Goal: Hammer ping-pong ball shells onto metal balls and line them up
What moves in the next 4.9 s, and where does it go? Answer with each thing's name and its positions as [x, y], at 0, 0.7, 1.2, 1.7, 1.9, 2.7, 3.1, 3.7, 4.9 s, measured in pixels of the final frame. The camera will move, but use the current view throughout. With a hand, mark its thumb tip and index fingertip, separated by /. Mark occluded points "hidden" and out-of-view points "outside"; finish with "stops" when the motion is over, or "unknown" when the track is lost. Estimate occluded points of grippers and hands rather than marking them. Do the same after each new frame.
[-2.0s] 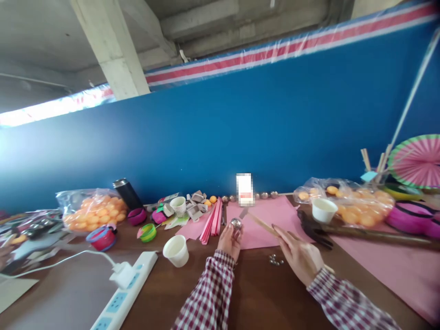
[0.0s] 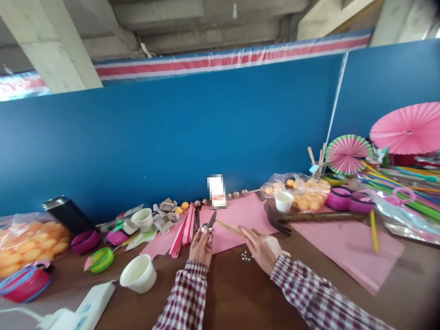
shiny studded metal ball: [206, 229] [208, 229] [211, 230] [212, 230] [212, 230] [216, 232] [221, 232] [221, 232] [225, 234]
small hammer with light wooden handle: [241, 233] [253, 224] [259, 225] stops
left hand: [207, 231]/[205, 227] [205, 232]/[208, 227] [209, 231]/[210, 229] [211, 231]/[210, 230] [211, 232]/[210, 229] [219, 233]/[214, 225] [223, 236]/[217, 224] [219, 233]/[218, 225] [226, 236]/[224, 225]
right hand: [248, 236]/[240, 224] [256, 227]/[250, 218] [262, 227]/[255, 221] [249, 253]/[246, 250] [251, 259]/[250, 258] [233, 229]/[232, 228] [235, 230]/[233, 231] [234, 231]/[234, 232] [232, 234]/[234, 240]

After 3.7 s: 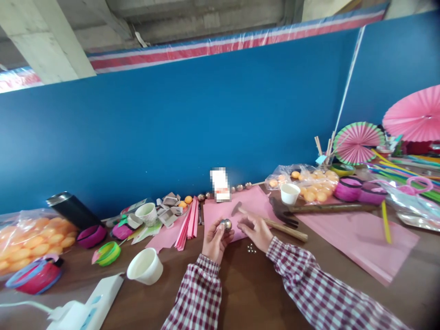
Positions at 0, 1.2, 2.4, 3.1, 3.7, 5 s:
left hand: [224, 226]/[222, 218] [231, 228]/[228, 218] [231, 231]/[229, 219] [233, 231]/[230, 220] [231, 231]/[230, 220] [230, 227]/[228, 221]
right hand: [239, 224]/[239, 225] [237, 227]/[239, 233] [237, 229]/[237, 233] [236, 230]/[238, 230] [236, 228]/[238, 229] [253, 245]/[250, 246]

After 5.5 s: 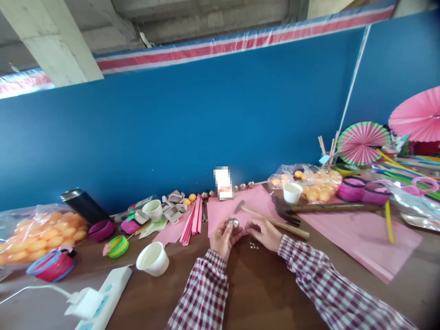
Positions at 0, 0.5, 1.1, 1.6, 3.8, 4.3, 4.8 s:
shiny studded metal ball: [233, 224] [236, 225] [238, 226] [237, 226] [224, 215] [226, 206] [222, 212]
left hand: [232, 223]/[230, 215] [235, 225]/[233, 219] [238, 228]/[234, 221] [238, 228]/[234, 220] [226, 212]/[223, 208] [226, 201]/[224, 200] [221, 204]/[222, 203]
right hand: [248, 230]/[247, 233] [246, 223]/[246, 227] [245, 226]/[245, 228] [245, 227]/[244, 229] [253, 192]/[251, 187] [244, 187]/[244, 183] unknown

